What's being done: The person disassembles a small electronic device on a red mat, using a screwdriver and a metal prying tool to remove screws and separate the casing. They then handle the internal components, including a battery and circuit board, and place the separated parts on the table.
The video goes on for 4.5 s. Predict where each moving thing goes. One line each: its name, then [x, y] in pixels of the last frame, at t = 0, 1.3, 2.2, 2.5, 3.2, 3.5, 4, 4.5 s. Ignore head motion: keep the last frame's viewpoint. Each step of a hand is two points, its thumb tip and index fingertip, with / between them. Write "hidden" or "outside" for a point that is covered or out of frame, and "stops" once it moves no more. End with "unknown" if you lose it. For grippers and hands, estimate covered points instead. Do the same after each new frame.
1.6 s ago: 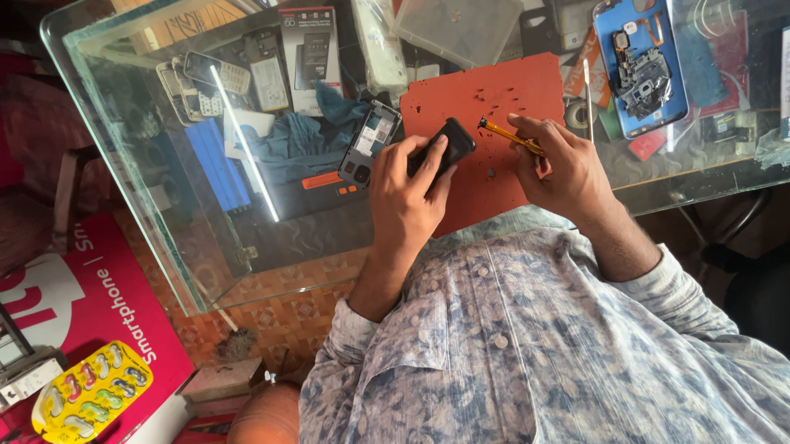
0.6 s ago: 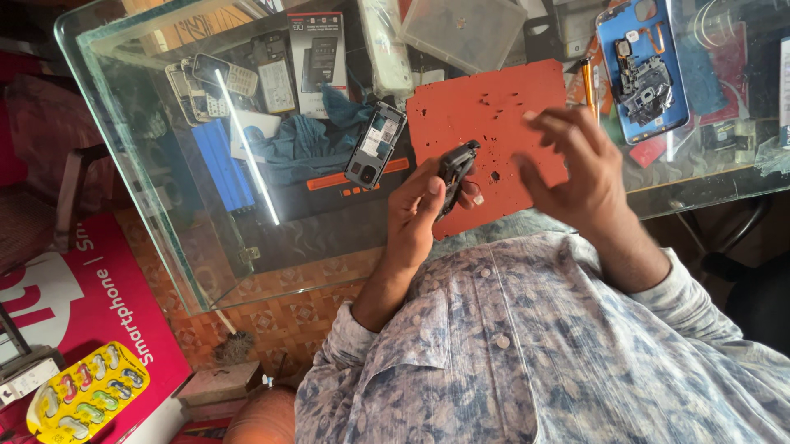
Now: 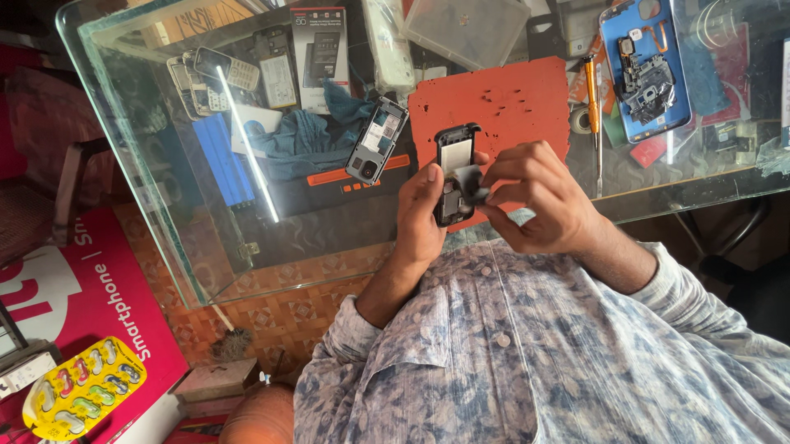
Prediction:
metal prying tool: [600, 142] [594, 95] [646, 164] [598, 227] [531, 249] [593, 201] [559, 166] [610, 199]
black phone front housing: [456, 175] [445, 154] [439, 176] [441, 177] [436, 168] [445, 171] [455, 171] [473, 176]
phone circuit board with screen: [457, 170] [453, 156] [448, 175] [448, 177] [444, 169] [450, 174] [460, 177] [477, 181]
left hand: [430, 169]/[472, 160] [450, 170]/[438, 121] [448, 202]/[429, 152] [450, 205]/[429, 155] [437, 188]/[424, 128] [442, 190]/[432, 120] [468, 198]/[456, 127] [479, 207]/[478, 135]
right hand: [488, 202]/[496, 194] [591, 118]/[596, 119] [601, 162]/[592, 156] [551, 208]/[532, 200] [504, 232]/[508, 216] [555, 194]/[540, 181] [570, 160]/[545, 159] [558, 190]/[543, 176]

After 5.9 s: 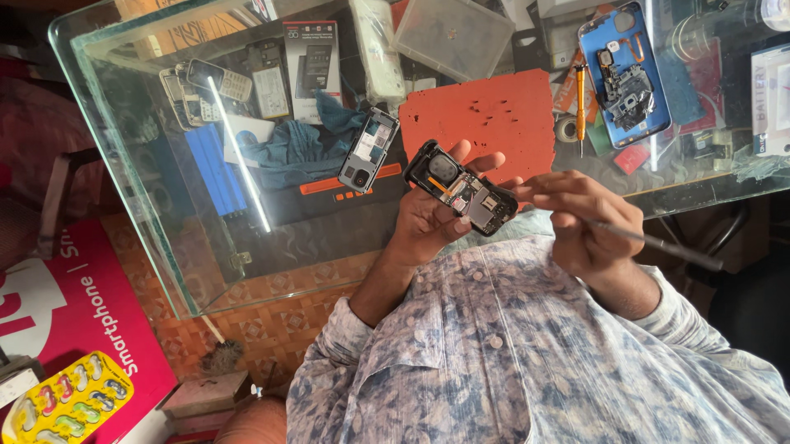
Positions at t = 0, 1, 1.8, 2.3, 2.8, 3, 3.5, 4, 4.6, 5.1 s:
metal prying tool: [611, 229] [609, 242] [592, 256] [594, 150] [517, 132] [519, 128] [536, 132] [582, 114] [585, 127] [537, 157]
black phone front housing: [460, 189] [464, 197] [466, 199] [468, 195] [467, 172] [475, 175] [470, 170] [445, 197] [460, 210] [433, 163]
phone circuit board with screen: [465, 192] [470, 201] [471, 202] [474, 198] [489, 163] [493, 160] [502, 153] [524, 144] [536, 137] [493, 163]
left hand: [470, 223]/[461, 148] [475, 232]/[470, 153] [478, 237]/[474, 156] [476, 231]/[481, 156] [488, 205]/[460, 147] [493, 209]/[468, 150] [489, 203]/[463, 152] [485, 214]/[461, 170] [499, 217]/[472, 177] [458, 196]/[427, 127]
right hand: [559, 211]/[543, 193] [554, 218]/[540, 202] [537, 220]/[532, 210] [593, 148]/[568, 164] [510, 157]/[484, 144] [494, 168]/[483, 143] [495, 162]/[503, 142] [526, 147]/[533, 125] [540, 140]/[542, 127] [513, 169]/[508, 180]

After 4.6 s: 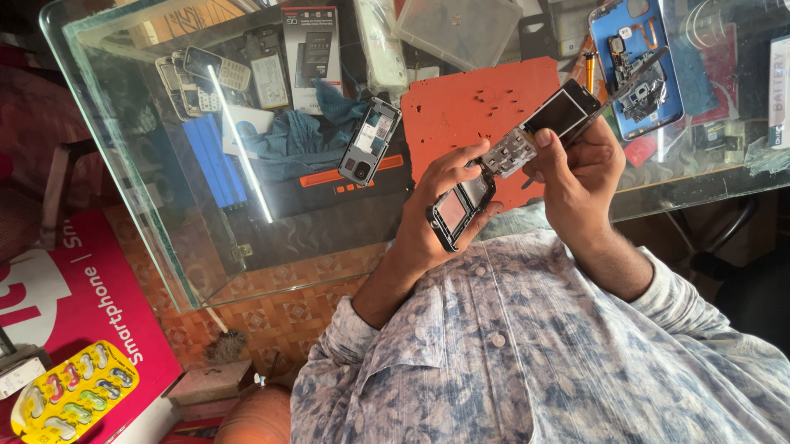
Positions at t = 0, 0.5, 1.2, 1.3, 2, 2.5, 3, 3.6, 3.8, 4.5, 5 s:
metal prying tool: [592, 118] [541, 150] [466, 201] [460, 204] [503, 164] [563, 108] [563, 176] stops
black phone front housing: [462, 205] [434, 155] [441, 149] [444, 150] [415, 141] [430, 117] [571, 114] [557, 114] stops
phone circuit board with screen: [541, 130] [496, 156] [492, 164] [493, 163] [486, 174] [486, 174] [493, 172] [440, 169] [381, 185] [441, 193] [463, 198]
left hand: [502, 211]/[474, 170] [460, 190]/[428, 119] [460, 192]/[449, 129] [463, 192]/[452, 132] [399, 146]/[397, 135] [428, 135]/[416, 108] [513, 186]/[489, 136] [458, 181]/[443, 155] [375, 176]/[374, 151] [432, 219]/[422, 152] [450, 220]/[433, 154]
right hand: [545, 132]/[547, 118] [517, 162]/[512, 173] [475, 203]/[464, 189] [476, 202]/[469, 192] [517, 173]/[507, 157] [566, 124]/[570, 118] [582, 113]/[589, 90] [516, 137]/[519, 129] [457, 160]/[457, 150] [508, 130]/[499, 111] [475, 210]/[500, 189]

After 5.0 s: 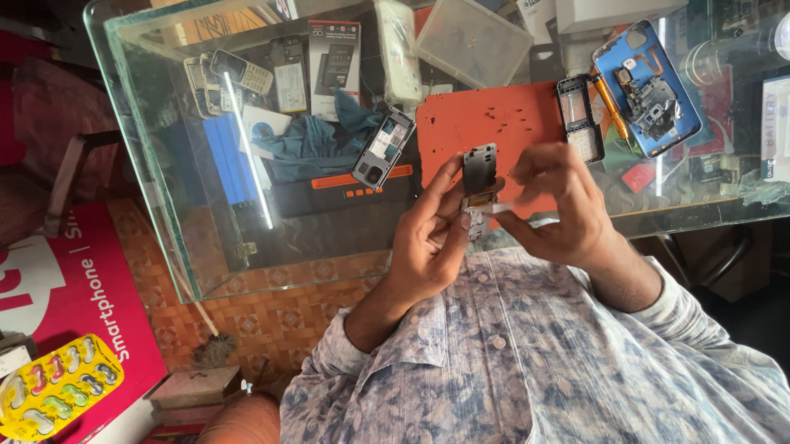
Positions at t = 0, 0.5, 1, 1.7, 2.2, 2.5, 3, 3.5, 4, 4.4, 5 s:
phone circuit board with screen: [480, 197] [480, 205] [483, 205] [479, 202] [480, 208] [490, 220] [509, 227] [514, 229] [503, 214] [495, 203] [496, 206]
left hand: [466, 218]/[454, 153] [462, 221]/[441, 149] [464, 219]/[445, 149] [464, 225]/[430, 147] [465, 243]/[422, 149] [476, 268]/[438, 157] [491, 294]/[445, 162] [499, 295]/[445, 168] [493, 262]/[441, 164] [481, 243]/[442, 148] [485, 231]/[464, 174]
right hand: [490, 209]/[518, 188] [489, 252]/[495, 229] [507, 236]/[508, 223] [527, 212]/[524, 209] [525, 203]/[511, 177] [509, 236]/[521, 231] [535, 237]/[517, 211] [529, 237]/[519, 214] [537, 234]/[522, 205] [510, 244]/[514, 216] [507, 243]/[518, 222]

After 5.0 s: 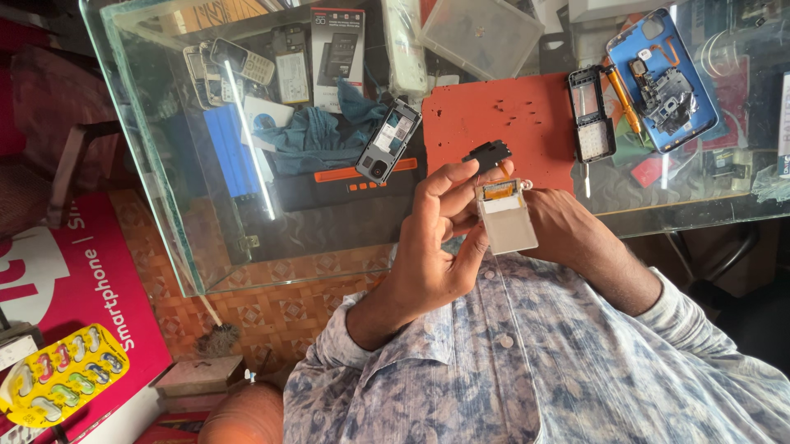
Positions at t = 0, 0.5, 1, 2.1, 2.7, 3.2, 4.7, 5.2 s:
phone circuit board with screen: [502, 202] [498, 204] [501, 206] [490, 194] [431, 150] [479, 148] [473, 165] [473, 165]
left hand: [491, 228]/[470, 170] [486, 232]/[463, 167] [487, 229]/[486, 201] [484, 222]/[482, 218] [436, 195]/[416, 165] [430, 181]/[401, 153] [469, 185]/[442, 149] [467, 186]/[441, 149]
right hand: [511, 240]/[522, 219] [510, 231]/[513, 219] [512, 234]/[514, 217] [504, 236]/[506, 210] [459, 213]/[462, 150] [478, 172]/[481, 142] [484, 184]/[476, 165] [480, 183]/[476, 166]

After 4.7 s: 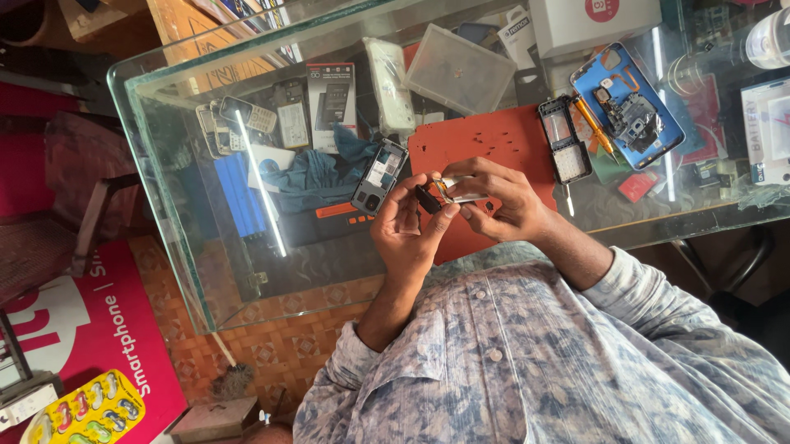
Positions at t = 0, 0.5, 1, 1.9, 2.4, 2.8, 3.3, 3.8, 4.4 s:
phone circuit board with screen: [453, 191] [453, 191] [452, 194] [452, 196] [457, 197] [457, 198] [459, 198] [473, 187] [424, 214]
left hand: [452, 210]/[423, 179] [450, 211]/[422, 179] [447, 213]/[423, 179] [448, 213]/[427, 175] [448, 214]/[430, 176] [449, 215]/[431, 178] [448, 214]/[430, 175] [440, 209]/[408, 173] [424, 225]/[431, 207]
right hand: [466, 208]/[455, 191] [462, 208]/[456, 192] [458, 210]/[452, 193] [458, 213]/[451, 194] [460, 219]/[454, 194] [461, 218]/[454, 196] [462, 218]/[460, 180] [469, 207]/[491, 158] [448, 266]/[438, 212]

